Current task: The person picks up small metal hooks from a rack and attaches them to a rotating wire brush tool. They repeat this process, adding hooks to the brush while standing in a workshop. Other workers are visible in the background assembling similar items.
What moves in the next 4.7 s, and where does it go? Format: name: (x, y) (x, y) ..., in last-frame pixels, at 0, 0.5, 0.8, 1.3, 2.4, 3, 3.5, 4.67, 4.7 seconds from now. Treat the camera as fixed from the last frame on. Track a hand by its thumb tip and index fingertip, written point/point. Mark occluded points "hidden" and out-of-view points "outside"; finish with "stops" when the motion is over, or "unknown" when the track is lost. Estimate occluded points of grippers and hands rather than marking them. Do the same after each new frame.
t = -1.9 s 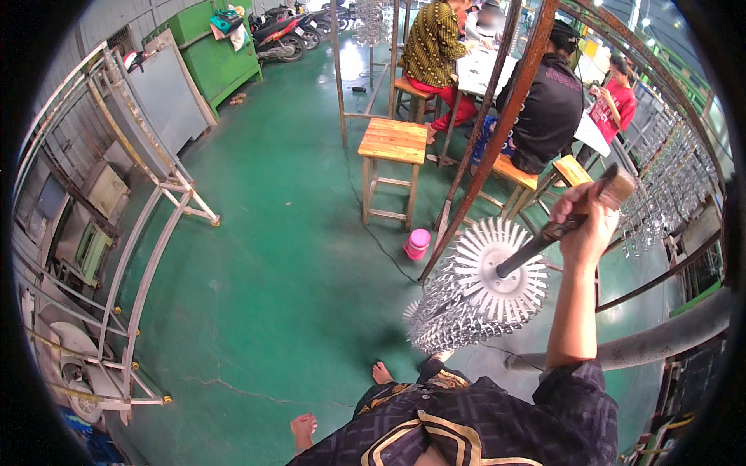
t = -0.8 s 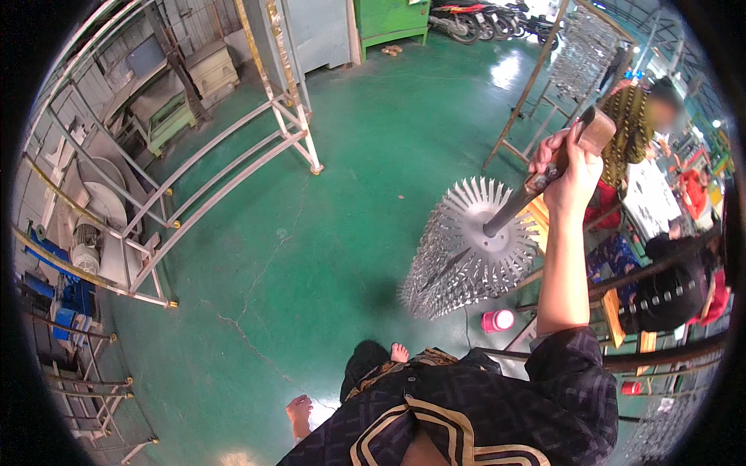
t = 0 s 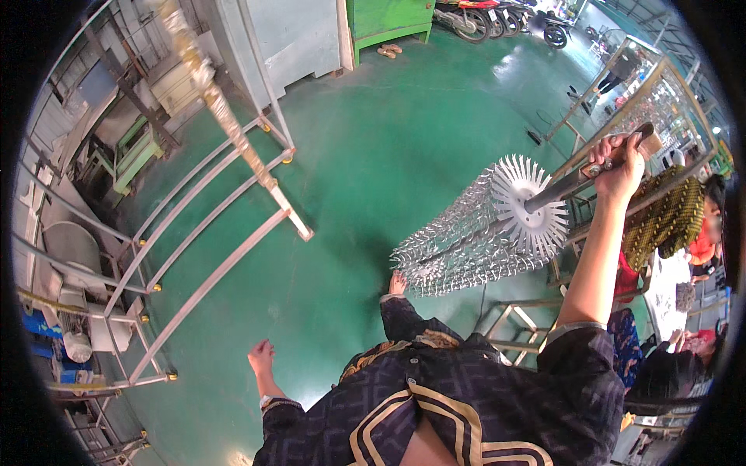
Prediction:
cylindrical wire rack loaded with metal hooks: (507, 219) (490, 75) (497, 53) (497, 23) (529, 17) (545, 21) (555, 21) (571, 23) (572, 23)
left hand: (270, 345)/(268, 342) (371, 219)/(370, 218) (328, 162)/(328, 164) (369, 85)/(369, 88) (451, 32)/(451, 33) (477, 25)/(476, 26) (500, 30)/(499, 31) (528, 31)/(528, 32) (527, 32)/(526, 32)
right hand: (636, 138)/(617, 144) (555, 31)/(545, 38) (549, 31)/(546, 36) (531, 12)/(530, 17) (552, 15)/(551, 17) (566, 18)/(565, 20) (572, 19)/(571, 21) (582, 23)/(581, 24) (583, 23)/(582, 25)

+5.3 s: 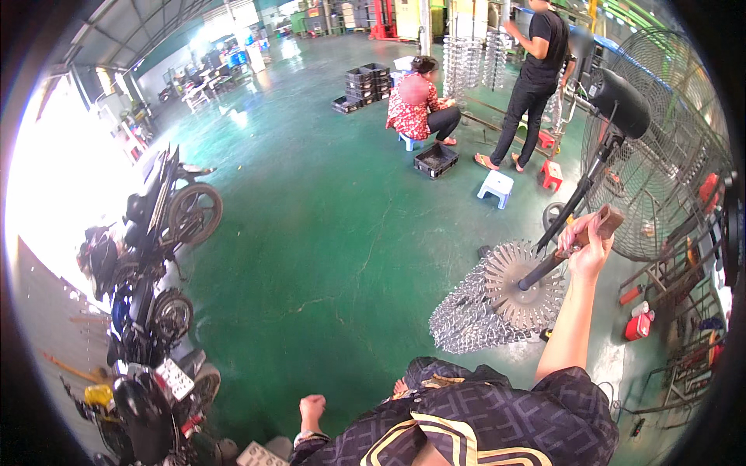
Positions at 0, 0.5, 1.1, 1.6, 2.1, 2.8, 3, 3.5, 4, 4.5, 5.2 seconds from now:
cylindrical wire rack loaded with metal hooks: (508, 296) (454, 158) (433, 108) (423, 85) (423, 68) (412, 54) (411, 59) (406, 58) (400, 56) (412, 67) (445, 50)
left hand: (322, 403)/(322, 401) (332, 326)/(332, 327) (322, 224)/(322, 226) (349, 166)/(349, 167) (355, 150)/(355, 152) (418, 62)/(426, 56) (422, 66)/(431, 61) (421, 69)/(423, 71) (416, 66)/(412, 69) (423, 62)/(418, 66) (450, 40)/(447, 43)
right hand: (594, 216)/(579, 226) (508, 109)/(503, 117) (477, 70)/(473, 77) (461, 55)/(458, 61) (452, 45)/(451, 50) (433, 38)/(434, 43) (427, 37)/(428, 43) (413, 34)/(413, 39) (407, 34)/(405, 38) (439, 54)/(442, 56) (487, 185)/(484, 193)

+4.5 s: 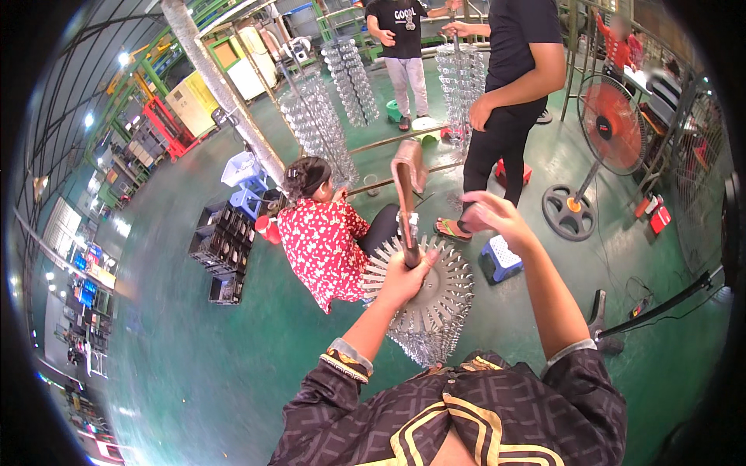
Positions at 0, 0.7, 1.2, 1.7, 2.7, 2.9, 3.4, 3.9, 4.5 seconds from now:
cylindrical wire rack loaded with metal hooks: (420, 289) (437, 164) (431, 108) (420, 80) (418, 71) (414, 70) (410, 70) (410, 62) (405, 58)
left hand: (435, 253)/(425, 270) (419, 120)/(416, 134) (407, 62)/(403, 75) (402, 41)/(398, 53) (405, 36)/(401, 45) (404, 37)/(401, 45) (402, 39)/(399, 46) (400, 29)/(398, 36) (397, 24)/(392, 30)
right hand: (481, 208)/(468, 200) (581, 308)/(578, 314) (573, 276)/(569, 282) (564, 259)/(560, 265) (557, 215)/(555, 223) (555, 217)/(552, 225) (556, 252)/(552, 260) (549, 263)/(544, 271) (548, 261)/(544, 269)

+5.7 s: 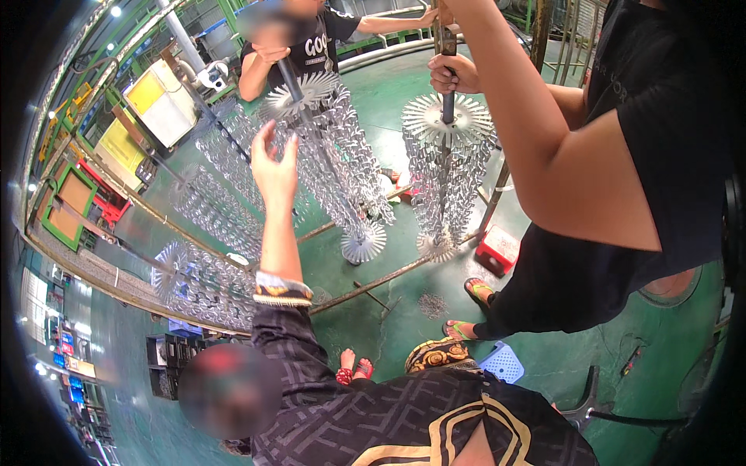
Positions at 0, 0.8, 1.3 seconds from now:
left hand: (293, 139)/(271, 124) (409, 395)/(407, 395) (439, 359)/(422, 344)
right hand: (553, 406)/(547, 410) (551, 364)/(551, 364) (559, 385)/(557, 385)

